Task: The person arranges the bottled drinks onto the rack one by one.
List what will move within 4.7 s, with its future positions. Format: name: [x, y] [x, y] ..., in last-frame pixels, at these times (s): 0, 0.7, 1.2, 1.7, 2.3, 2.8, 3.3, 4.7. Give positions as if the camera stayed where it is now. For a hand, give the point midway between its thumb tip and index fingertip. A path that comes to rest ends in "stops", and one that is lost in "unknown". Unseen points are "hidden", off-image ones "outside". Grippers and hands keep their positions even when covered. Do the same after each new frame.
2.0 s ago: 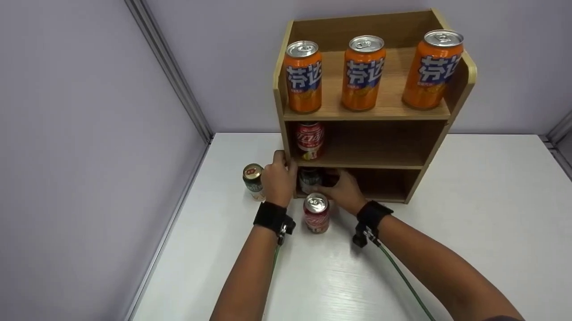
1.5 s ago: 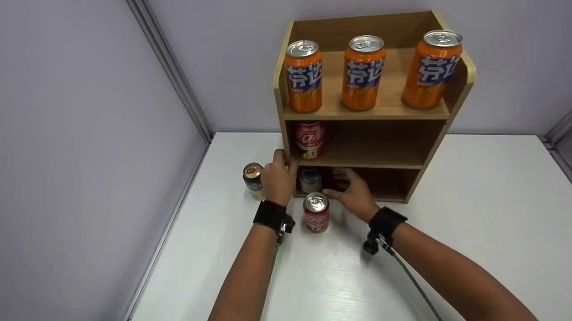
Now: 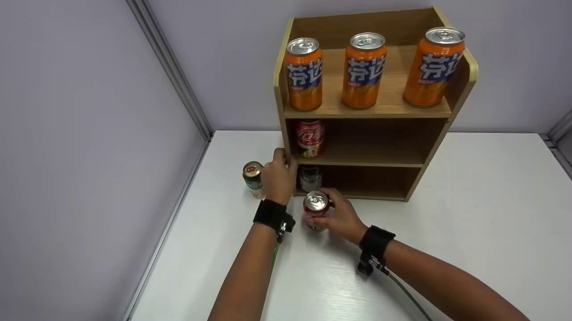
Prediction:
red Coca-Cola can: [316, 210] [325, 222] [339, 222] [350, 200] [357, 172] [356, 149] [354, 139] [354, 137]
right hand: [313, 204] [321, 216] [335, 216] [347, 192] [357, 161] [357, 139] [356, 120] [355, 118]

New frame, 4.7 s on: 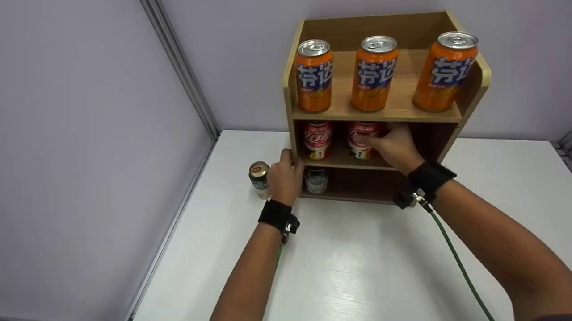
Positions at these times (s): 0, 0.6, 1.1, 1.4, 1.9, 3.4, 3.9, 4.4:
left hand: [298, 157] [297, 156] [297, 156] [297, 156] [297, 156] [298, 155] [290, 163] [282, 200]
right hand: [363, 121] [364, 123] [383, 128] [395, 137] [433, 155] [411, 182] stops

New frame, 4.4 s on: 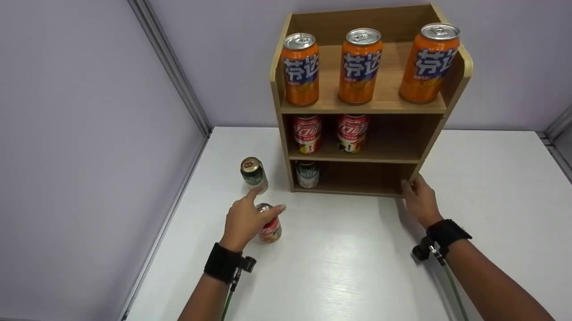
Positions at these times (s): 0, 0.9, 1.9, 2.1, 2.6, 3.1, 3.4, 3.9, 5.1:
red Coca-Cola can: [269, 224] [268, 222] [309, 182] [326, 174] [362, 157] [393, 145] [401, 139] [403, 135] [400, 133]
left hand: [274, 194] [272, 219] [310, 177] [326, 169] [365, 151] [397, 142] [405, 138] [410, 138] [400, 134]

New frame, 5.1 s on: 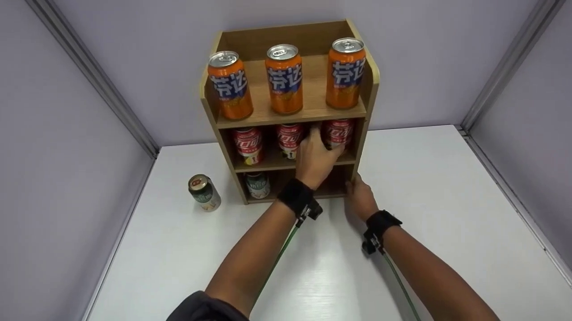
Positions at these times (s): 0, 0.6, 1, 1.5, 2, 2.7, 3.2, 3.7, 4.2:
green and white can: [205, 193] [205, 193] [205, 193] [205, 193] [205, 193] [203, 192] [203, 193] [205, 200] [229, 197]
left hand: [334, 138] [319, 160] [293, 176] [240, 189] [201, 189] [203, 188] [205, 191] [208, 197] [231, 195]

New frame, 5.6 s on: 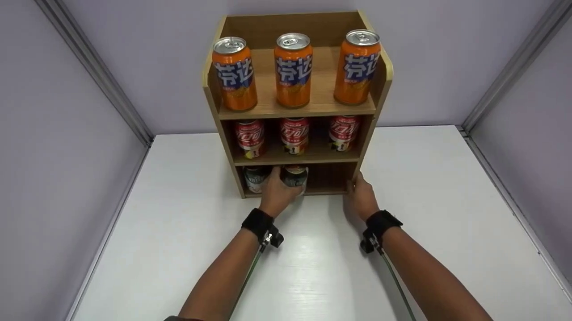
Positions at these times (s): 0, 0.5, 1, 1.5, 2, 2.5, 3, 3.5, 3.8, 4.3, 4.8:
left hand: [295, 173] [298, 172] [301, 180] [301, 180] [300, 181] [301, 174] [297, 168] [296, 168] [295, 170] [287, 175] [248, 180]

